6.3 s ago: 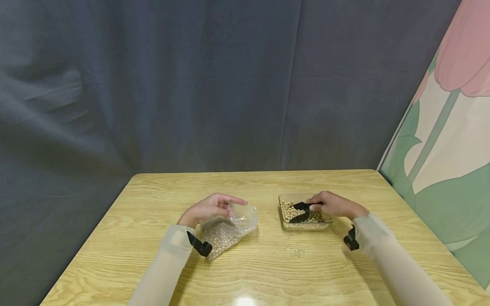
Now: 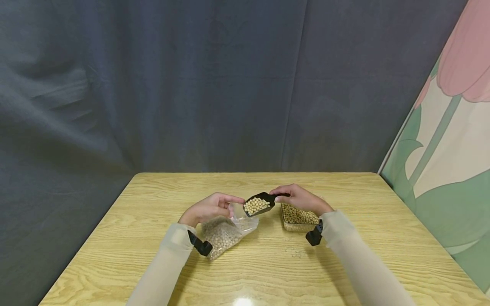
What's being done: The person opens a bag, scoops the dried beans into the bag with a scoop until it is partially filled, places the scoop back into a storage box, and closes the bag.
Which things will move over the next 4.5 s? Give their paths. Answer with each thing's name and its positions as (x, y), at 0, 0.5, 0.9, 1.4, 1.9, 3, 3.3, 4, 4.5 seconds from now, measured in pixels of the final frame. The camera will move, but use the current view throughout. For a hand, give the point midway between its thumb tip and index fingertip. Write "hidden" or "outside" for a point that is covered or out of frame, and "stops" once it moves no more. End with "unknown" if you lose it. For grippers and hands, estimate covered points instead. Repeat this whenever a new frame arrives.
black plastic scoop: (260, 203) (257, 205) (257, 205) (257, 206) (256, 205) (255, 203) (258, 200) (276, 192) (295, 192)
left hand: (245, 208) (244, 208) (245, 208) (245, 208) (244, 207) (243, 207) (241, 206) (236, 203) (234, 201)
right hand: (277, 196) (274, 198) (273, 198) (272, 198) (271, 198) (270, 195) (274, 193) (295, 187) (313, 188)

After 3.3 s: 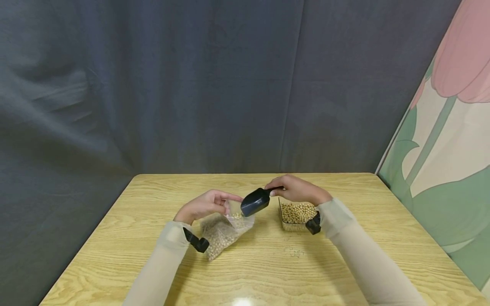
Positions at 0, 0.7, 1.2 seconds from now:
black plastic scoop: (256, 201) (275, 193) (293, 192)
right hand: (272, 193) (293, 187) (311, 188)

